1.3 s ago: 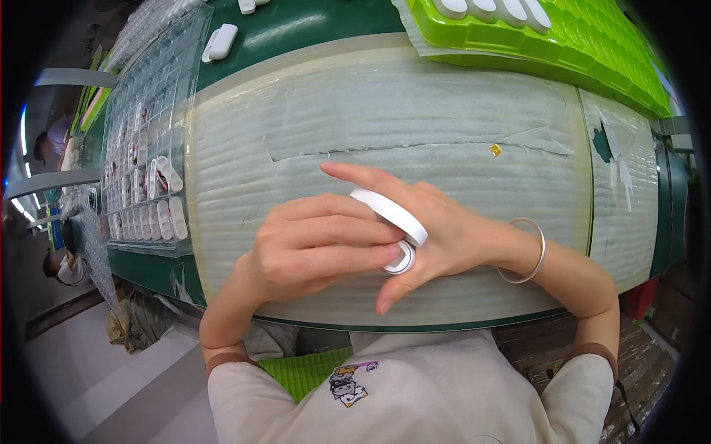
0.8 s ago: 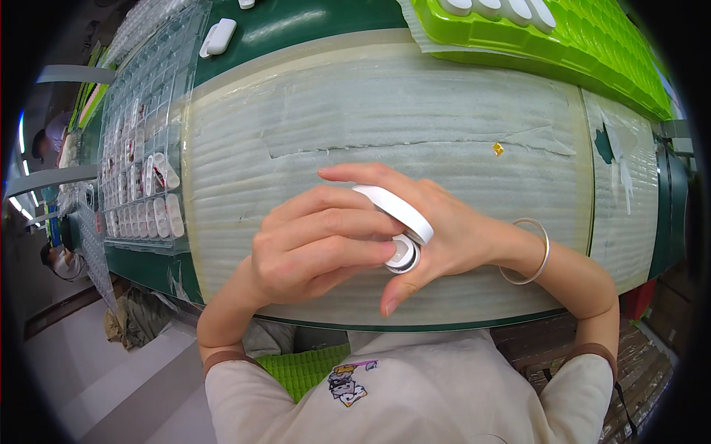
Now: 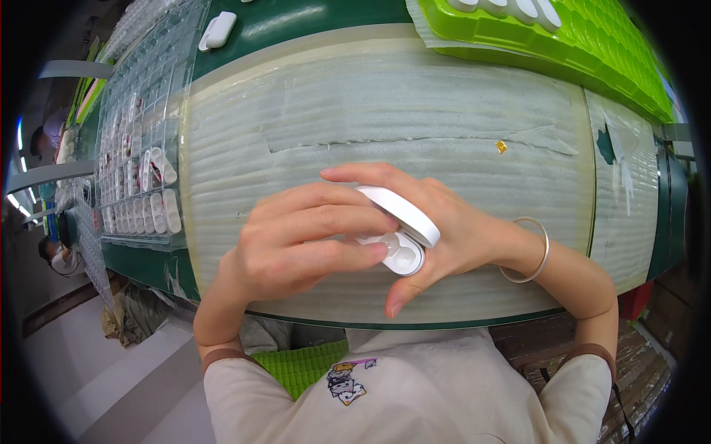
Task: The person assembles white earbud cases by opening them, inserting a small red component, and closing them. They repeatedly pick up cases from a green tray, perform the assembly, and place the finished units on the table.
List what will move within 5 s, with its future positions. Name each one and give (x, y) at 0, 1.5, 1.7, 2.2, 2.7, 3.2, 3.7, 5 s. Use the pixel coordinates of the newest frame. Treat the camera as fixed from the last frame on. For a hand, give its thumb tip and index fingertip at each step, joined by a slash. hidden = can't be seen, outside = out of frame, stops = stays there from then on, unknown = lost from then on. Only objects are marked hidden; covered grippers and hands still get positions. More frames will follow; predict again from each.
white earbud case: (401, 231) (407, 200) (379, 165) (427, 186) (437, 204) (432, 190) (435, 210) (400, 142)
left hand: (365, 258)/(376, 247) (376, 212)/(376, 198) (362, 195)/(349, 168) (437, 214)/(383, 210) (443, 224)/(400, 222) (436, 210)/(402, 198) (440, 226)/(410, 214) (381, 164)/(351, 101)
right hand: (387, 317)/(333, 174) (435, 291)/(354, 127) (409, 161)/(412, 96) (416, 134)/(440, 152) (459, 132)/(435, 185) (441, 119)/(433, 170) (444, 148)/(440, 191) (403, 175)/(416, 93)

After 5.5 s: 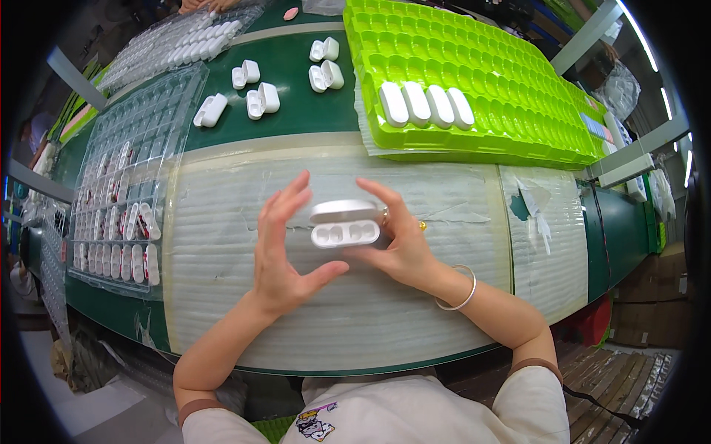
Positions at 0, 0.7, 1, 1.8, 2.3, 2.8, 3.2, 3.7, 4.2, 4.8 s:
white earbud case: (345, 223) (481, 126) (482, 119) (483, 106) stops
green plastic tray: (472, 83) (472, 83) (472, 83) (472, 83) (486, 85) (482, 74) (490, 70) (492, 77) (489, 81) (477, 84)
left hand: (349, 259)/(315, 200) (472, 134)/(472, 109) (486, 109)/(472, 88) (347, 122)/(326, 92) (384, 144)/(380, 110) (371, 155)/(365, 112) (364, 155)/(360, 110) (368, 161)/(369, 106) (369, 163)/(370, 108) (380, 164)/(379, 108)
right hand: (345, 249)/(359, 180) (337, 233)/(343, 200) (343, 226)/(341, 209) (436, 148)/(440, 135) (544, 137)/(552, 155) (575, 108)/(586, 114) (592, 122)/(592, 117) (576, 130)/(575, 132) (572, 129)/(574, 134) (561, 136)/(560, 135)

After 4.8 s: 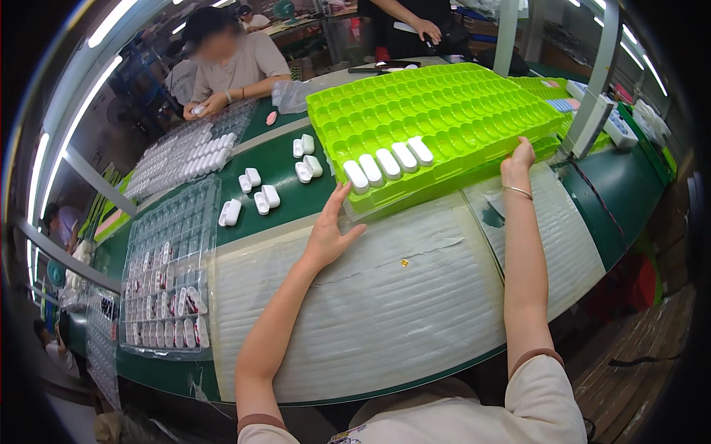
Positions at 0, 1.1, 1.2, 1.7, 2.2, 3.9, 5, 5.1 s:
left hand: (363, 225)/(348, 183) (278, 139)/(271, 122) (278, 137)/(269, 122) (322, 207)/(320, 203) (343, 261)/(348, 261) (198, 219)/(176, 211) (360, 275)/(366, 271) (359, 276)/(365, 272)
right hand: (519, 134)/(519, 133) (322, 294)/(316, 295) (321, 290)/(315, 291) (323, 286)/(316, 283) (330, 302)/(324, 291) (527, 131)/(542, 143) (522, 138)/(543, 144) (522, 139)/(543, 144)

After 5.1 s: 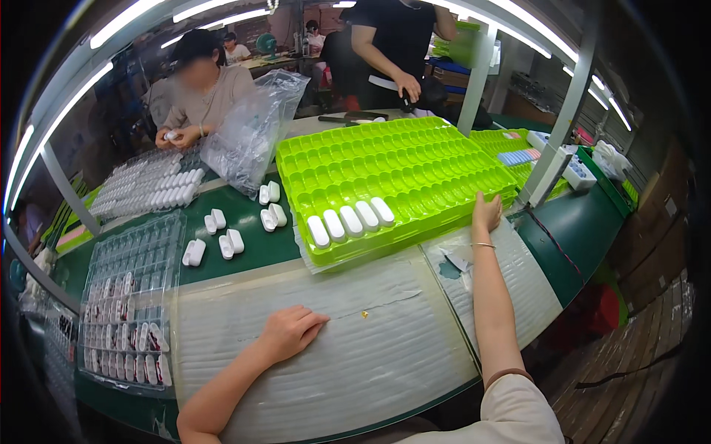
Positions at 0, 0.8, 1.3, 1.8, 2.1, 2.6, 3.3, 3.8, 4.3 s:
white earbud case: (231, 244) (231, 244) (231, 244) (229, 244) (241, 248) (289, 311) (276, 310) stops
white earbud case insert with circuitry: hidden hidden hidden hidden hidden hidden (119, 272) outside outside
left hand: (319, 324)/(324, 321) (318, 325)/(323, 321) (319, 325)/(323, 321) (244, 252)/(226, 246) (249, 260)/(236, 250) (176, 286)/(171, 276) (119, 268)/(121, 269) outside outside
right hand: (479, 191)/(499, 194) (479, 189)/(499, 194) (480, 188)/(500, 193) (453, 149)/(458, 133) (291, 304)/(285, 263) (296, 326)/(282, 311) (288, 326)/(275, 312) stops

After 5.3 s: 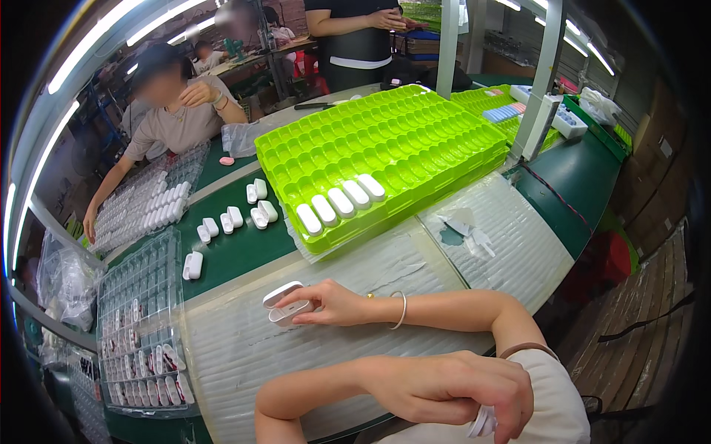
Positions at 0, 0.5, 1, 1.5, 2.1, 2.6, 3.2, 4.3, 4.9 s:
white earbud case: (287, 303) (474, 104) (474, 99) (324, 275) (298, 313) (287, 323) (291, 311) (295, 317) (305, 330)
white earbud case insert with circuitry: (483, 422) (410, 324) (408, 319) (409, 335) (287, 310) (272, 309) (294, 310) (304, 315) (321, 331)
left hand: (482, 422)/(484, 443) (407, 327)/(425, 323) (405, 325)/(422, 306) (398, 342)/(394, 322) (294, 316)/(275, 300) (253, 300)/(261, 312) (291, 319)/(285, 304) (294, 326)/(293, 318) (309, 343)/(307, 332)
right hand: (296, 321)/(280, 304) (470, 109)/(474, 102) (471, 106)/(472, 99) (338, 297)/(324, 278) (313, 325)/(304, 310) (312, 332)/(294, 317) (309, 324)/(289, 296) (312, 333)/(295, 302) (336, 362)/(281, 305)

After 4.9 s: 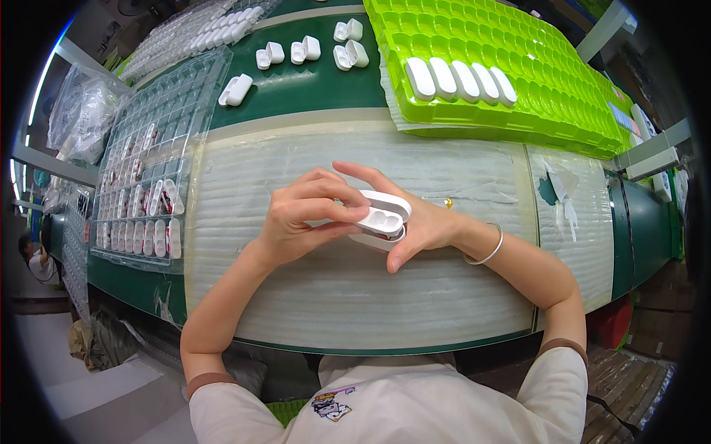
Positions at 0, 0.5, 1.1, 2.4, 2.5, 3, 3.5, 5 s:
white earbud case: (381, 220) (385, 236) (385, 238) (387, 229) (388, 229) (387, 210) (371, 194) (359, 203)
white earbud case insert with circuitry: (378, 221) (382, 247) (384, 250) (385, 240) (386, 241) (389, 220) (376, 209) hidden
left hand: (353, 229)/(360, 215) (358, 248)/(367, 234) (358, 249)/(366, 237) (350, 241)/(362, 227) (351, 243)/(364, 228) (362, 224)/(368, 206) (354, 211)/(356, 196) (367, 222)/(333, 228)
right hand: (387, 275)/(337, 166) (381, 298)/(340, 173) (380, 299)/(337, 181) (386, 300)/(341, 175) (391, 297)/(342, 173) (388, 263)/(350, 150) (380, 258)/(345, 157) (367, 142)/(361, 186)

